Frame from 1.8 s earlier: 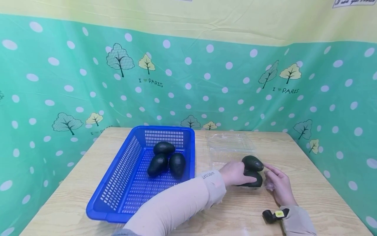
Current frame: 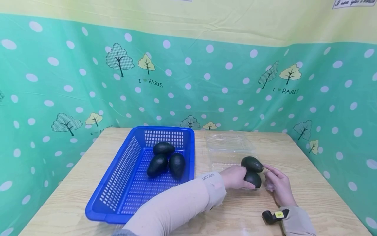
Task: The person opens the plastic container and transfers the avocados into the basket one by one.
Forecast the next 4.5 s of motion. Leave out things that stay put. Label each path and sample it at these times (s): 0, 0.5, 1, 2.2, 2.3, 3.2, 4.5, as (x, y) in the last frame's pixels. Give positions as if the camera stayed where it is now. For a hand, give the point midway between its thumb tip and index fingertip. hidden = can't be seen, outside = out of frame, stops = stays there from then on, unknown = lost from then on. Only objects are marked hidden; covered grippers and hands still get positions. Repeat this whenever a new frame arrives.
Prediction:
dark green avocado: (251, 180) (250, 181) (249, 179) (250, 155) (249, 154) (236, 139) (211, 136)
left hand: (249, 185) (249, 184) (250, 182) (248, 153) (248, 151) (233, 136) (209, 133)

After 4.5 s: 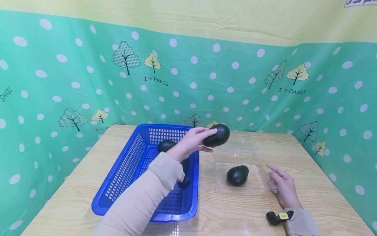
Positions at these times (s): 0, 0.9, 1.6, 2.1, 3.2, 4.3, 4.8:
dark green avocado: (216, 136) (199, 139) (190, 147) (184, 152) (179, 165) (177, 173) (177, 176)
left hand: (214, 133) (197, 137) (190, 146) (184, 152) (180, 168) (177, 176) (177, 178)

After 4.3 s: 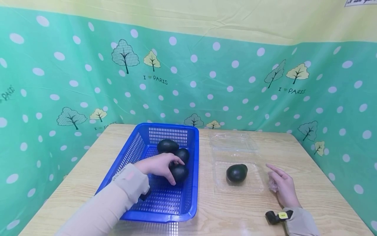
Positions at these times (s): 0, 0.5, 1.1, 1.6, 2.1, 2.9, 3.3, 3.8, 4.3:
left hand: (177, 176) (176, 178) (177, 179) (176, 178) (182, 166) (193, 143) (198, 138) (209, 136) (220, 136)

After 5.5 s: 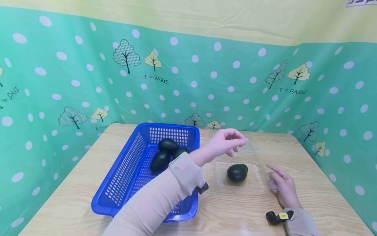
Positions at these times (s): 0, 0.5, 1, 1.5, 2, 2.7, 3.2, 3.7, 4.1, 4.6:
left hand: (246, 142) (252, 147) (254, 154) (251, 156) (249, 162) (246, 170) (244, 171) (242, 174) (245, 172) (248, 170)

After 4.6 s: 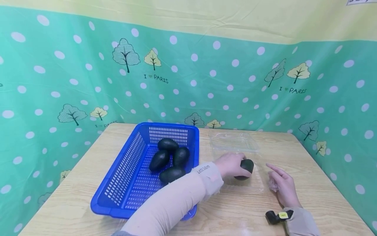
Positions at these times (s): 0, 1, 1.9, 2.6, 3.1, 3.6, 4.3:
dark green avocado: (244, 168) (250, 159) (249, 142) (234, 134) (225, 133) (217, 132) (203, 133)
left hand: (248, 169) (255, 157) (249, 137) (232, 128) (224, 127) (215, 126) (202, 127)

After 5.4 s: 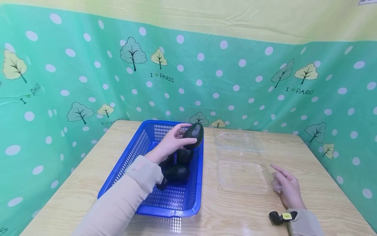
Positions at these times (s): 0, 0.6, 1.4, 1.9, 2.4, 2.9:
dark green avocado: (193, 136) (184, 139) (176, 147) (173, 152) (173, 156) (172, 159)
left hand: (192, 133) (184, 137) (177, 146) (176, 152) (174, 156) (173, 160)

